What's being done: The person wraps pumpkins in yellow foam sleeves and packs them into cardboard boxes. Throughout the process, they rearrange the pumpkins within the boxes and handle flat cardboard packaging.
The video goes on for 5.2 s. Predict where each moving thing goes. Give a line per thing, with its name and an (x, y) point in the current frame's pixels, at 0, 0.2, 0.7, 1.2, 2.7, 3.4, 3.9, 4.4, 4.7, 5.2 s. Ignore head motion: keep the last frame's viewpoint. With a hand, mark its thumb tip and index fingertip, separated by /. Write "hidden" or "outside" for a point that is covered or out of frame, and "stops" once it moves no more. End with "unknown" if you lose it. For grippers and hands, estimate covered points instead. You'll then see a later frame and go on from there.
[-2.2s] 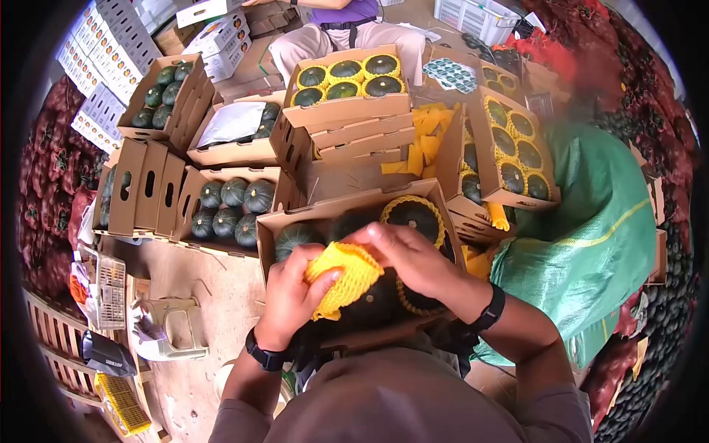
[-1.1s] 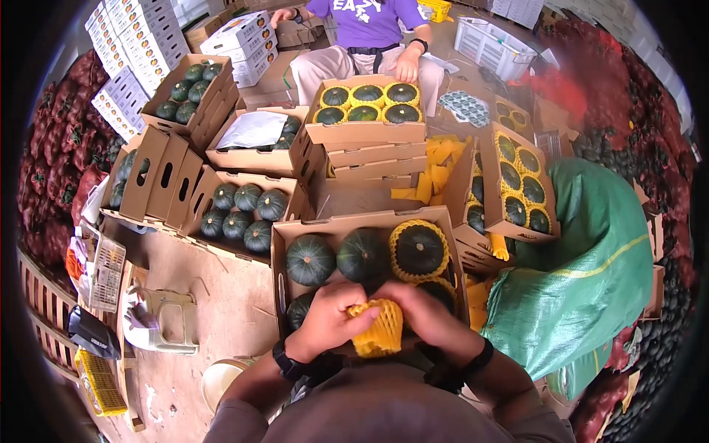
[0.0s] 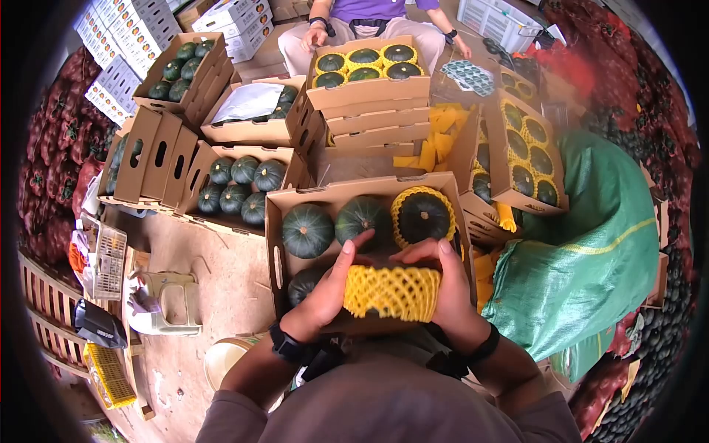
dark green pumpkin: (390, 290) (378, 273) (359, 281) (369, 269) (366, 284) stops
dark green pumpkin: (363, 221) (363, 221) (363, 221) (363, 221) (363, 221) (363, 221) (363, 221) (363, 221) (357, 230) (368, 257)
yellow foam net sleeve: (391, 292) (378, 271) (364, 263) (368, 265) (368, 274) stops
yellow foam net sleeve: hidden hidden hidden hidden (504, 204) (421, 308) (429, 283) (404, 287) (363, 234) (370, 252)
left hand: (350, 242)/(375, 234) (356, 249)/(335, 209) (324, 252)/(361, 245) (344, 264)/(352, 242) (357, 301)/(350, 255) (417, 292)/(393, 276) (389, 260)/(399, 265) (369, 292)/(379, 278) (351, 213)/(345, 204) (328, 223)/(346, 218)
right hand: (434, 242)/(406, 252) (399, 258)/(394, 232) (382, 257)/(372, 234) (393, 279)/(388, 222) (523, 212)/(521, 213) (412, 302)/(403, 278) (467, 255)/(426, 244) (445, 231)/(435, 236) (373, 232)/(383, 205) (411, 227)/(394, 221)

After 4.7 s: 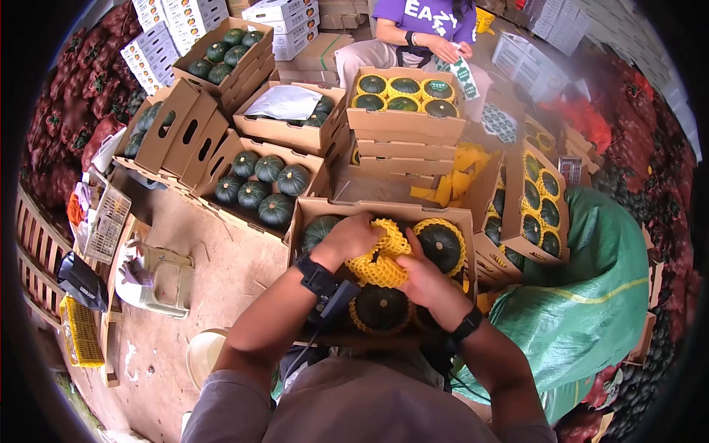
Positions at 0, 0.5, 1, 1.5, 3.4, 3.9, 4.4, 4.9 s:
dark green pumpkin: (377, 250) (387, 277) (400, 277) (398, 259) (380, 245) stops
yellow foam net sleeve: (379, 255) (387, 273) (399, 279) (393, 259) (380, 244) stops
yellow foam net sleeve: hidden hidden hidden hidden (524, 272) (395, 325) (430, 288) (365, 323)
left hand: (375, 234)/(369, 224) (358, 238)/(374, 237) (384, 249)/(381, 225) (366, 254)/(372, 237) outside/(486, 395) (408, 317)/(386, 305) (416, 314)/(429, 301) (368, 319)/(369, 307)
right hand: (394, 255)/(404, 231) (432, 256)/(418, 248) (425, 267)/(429, 241) (396, 268)/(404, 221) (525, 288)/(529, 280) (416, 321)/(404, 309) (451, 273)/(448, 260) (419, 291)/(391, 282)

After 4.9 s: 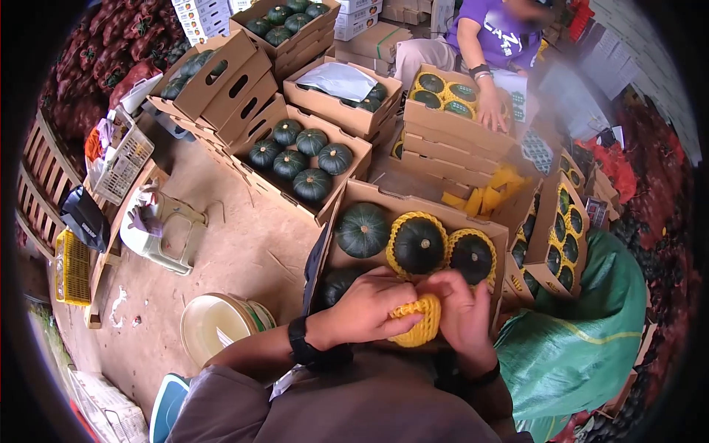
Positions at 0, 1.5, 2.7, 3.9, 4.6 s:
dark green pumpkin: (340, 288) (403, 285) (361, 292) (351, 295) (351, 295)
yellow foam net sleeve: (415, 320) (408, 285) (371, 291) (350, 295) (350, 295)
yellow foam net sleeve: hidden hidden hidden (449, 323) (444, 297)
left hand: (409, 316)/(412, 303) (389, 265)/(370, 216) (368, 296)/(367, 270) (460, 323)/(454, 302) (440, 300)/(450, 296)
right hand: (467, 296)/(438, 282) (438, 276)/(436, 250) (509, 300)/(505, 300) (492, 312)/(472, 299) (474, 277)/(470, 259)

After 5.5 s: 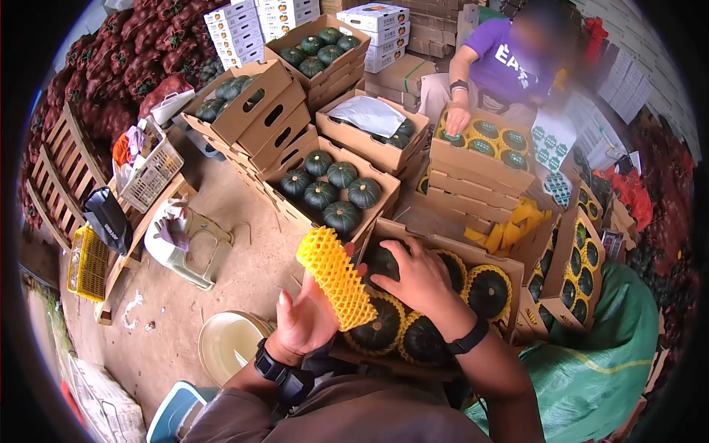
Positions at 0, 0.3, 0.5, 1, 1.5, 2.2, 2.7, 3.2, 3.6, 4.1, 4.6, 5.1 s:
brown cardboard box: (427, 299) (427, 299) (427, 299) (427, 299) (427, 299) (427, 299) (430, 307) (463, 247) (449, 246) (447, 239) stops
brown cardboard box: (329, 188) (329, 188) (329, 188) (329, 188) (329, 188) (329, 188) (329, 188) (329, 188) (329, 188) (329, 188) (344, 202) (433, 267)
dark green pumpkin: (427, 340) (427, 340) (427, 340) (427, 340) (427, 340) (427, 340) (427, 340) (462, 262) (447, 251) (428, 260) (428, 260) hidden
dark green pumpkin: (450, 271) (450, 271) (450, 271) (450, 271) (450, 271) (450, 271) (450, 271) (476, 218) (452, 232) (442, 237) stops
dark green pumpkin: (374, 327) (374, 327) (374, 327) (374, 327) (374, 327) (374, 327) (374, 327) (424, 232) (422, 227) (411, 218) hidden hidden
dark green pumpkin: (384, 264) (391, 254) (378, 269) (399, 294) (395, 302) (383, 261) (388, 263) (427, 195) (420, 219) stops
dark green pumpkin: (341, 217) (341, 217) (341, 217) (341, 217) (341, 217) (341, 217) (341, 217) (341, 217) (341, 217) (341, 217) (357, 226) (453, 306)
dark green pumpkin: (364, 192) (364, 192) (364, 192) (364, 192) (364, 192) (364, 192) (364, 192) (364, 192) (364, 192) (364, 192) (378, 198) (474, 270)
yellow foam net sleeve: (423, 340) (423, 340) (423, 340) (423, 340) (423, 340) (423, 340) (423, 340) (459, 262) (447, 251) (428, 260) (428, 260) hidden
yellow foam net sleeve: (452, 271) (452, 271) (452, 271) (452, 271) (452, 271) (452, 271) (452, 271) (477, 219) (452, 233) (442, 237) stops
yellow foam net sleeve: (374, 329) (374, 329) (374, 329) (374, 329) (374, 329) (374, 329) (374, 329) (429, 231) (424, 225) (411, 218) hidden hidden
yellow foam net sleeve: (336, 278) (334, 280) (327, 251) (404, 279) (393, 302) (380, 259) (388, 263) (426, 197) (420, 219) stops
left hand: (282, 298)/(338, 245) (362, 326)/(338, 257) (374, 303)/(348, 246) (399, 310)/(374, 255) (345, 289)/(379, 267) (349, 285)/(338, 289) (354, 335)/(349, 291) (380, 220)/(392, 212) (388, 212)/(398, 224) (426, 239)/(428, 235) (295, 197)/(274, 202) (353, 262)/(346, 241)
right hand: (379, 288)/(386, 247) (379, 269)/(400, 228) (438, 290)/(421, 259) (448, 283)/(456, 277) (421, 295)/(415, 259) (377, 284)/(379, 239) (478, 308)/(500, 276) (539, 303)/(535, 276) (505, 275)/(501, 264) (449, 254)/(455, 247) (393, 220)/(406, 216) (494, 319)/(511, 298)

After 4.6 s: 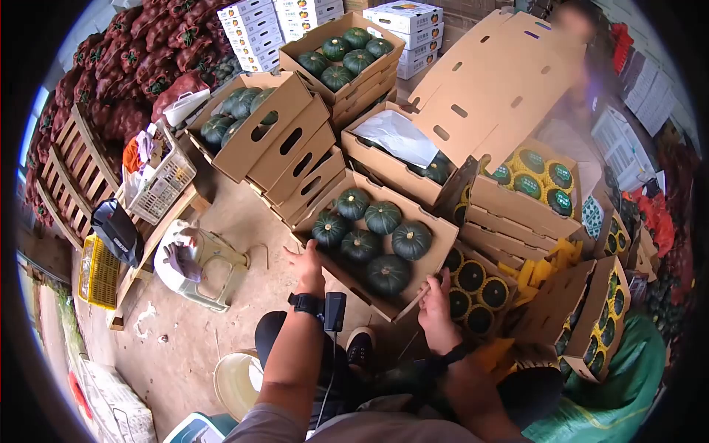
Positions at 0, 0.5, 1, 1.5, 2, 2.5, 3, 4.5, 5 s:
brown cardboard box: (373, 244) (469, 337) (448, 363) (482, 378) (466, 378) stops
dark green pumpkin: (388, 275) (482, 377) (464, 408) (510, 412) (509, 414) hidden hidden hidden (528, 415)
dark green pumpkin: (411, 239) (510, 333) (489, 357) (522, 363) (512, 357) stops
bunch of yellow foam sleeves: hidden (528, 405) (528, 405) (516, 396) (567, 413) (450, 395) (447, 366) stops
yellow foam net sleeve: hidden hidden hidden hidden hidden outside outside outside (505, 410)
left hand: (318, 242)/(293, 242) (384, 336)/(377, 306) (363, 392)/(354, 366) (390, 417)/(381, 379) (383, 391)/(390, 364) (419, 420)/(443, 388) outside/(547, 418) outside/(543, 419) (501, 435)/(504, 384)
right hand: (429, 277)/(443, 267) (519, 395)/(539, 370) (524, 396)/(532, 389) (497, 382)/(506, 372) (566, 425)/(582, 411) (476, 404)/(486, 368) outside/(610, 404) (491, 436)/(509, 410) (510, 437)/(547, 402)

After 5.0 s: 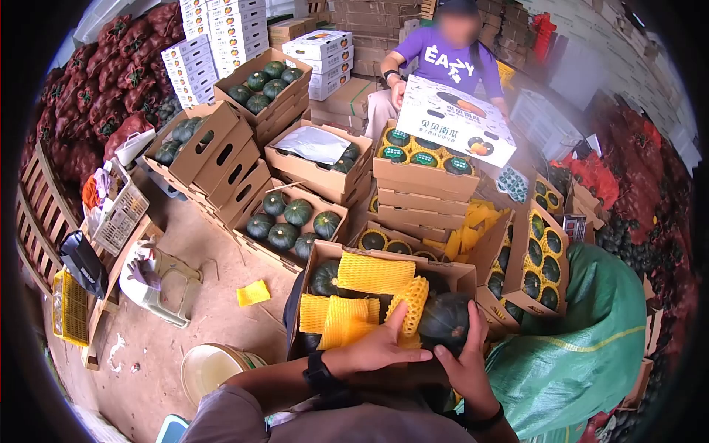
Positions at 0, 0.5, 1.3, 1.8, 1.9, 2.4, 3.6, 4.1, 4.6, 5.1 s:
dark green pumpkin: (446, 319) (438, 335) (433, 321) (453, 318) (471, 324) (435, 343) (436, 359) (436, 359) (436, 359) hidden
dark green pumpkin: (431, 291) (431, 291) (431, 291) (431, 291) (431, 291) (431, 291) (431, 291) (435, 302) (436, 317) (433, 341)
yellow foam net sleeve: (409, 307) (434, 306) (426, 320) (436, 316) (463, 324) (424, 342) (433, 363) (433, 363) (433, 363) hidden
yellow foam net sleeve: hidden hidden hidden hidden hidden (396, 321) (477, 354) (449, 328) (446, 316) (447, 337)
left hand: (427, 346)/(414, 299) (426, 350)/(424, 299) (428, 335)/(417, 287) (442, 315)/(443, 289) (442, 331)/(440, 293) (385, 313)/(396, 305) (459, 359)/(460, 343) (443, 302)/(442, 285) (442, 296)/(446, 287) (422, 290)/(431, 283)
right hand: (439, 348)/(466, 306) (461, 319)/(469, 314) (447, 325)/(460, 294) (437, 350)/(473, 284) (471, 347)/(485, 285) (420, 365)/(424, 329) (517, 359)/(484, 335) (467, 343)/(478, 320) (471, 317)/(476, 293) (510, 325)/(477, 325)

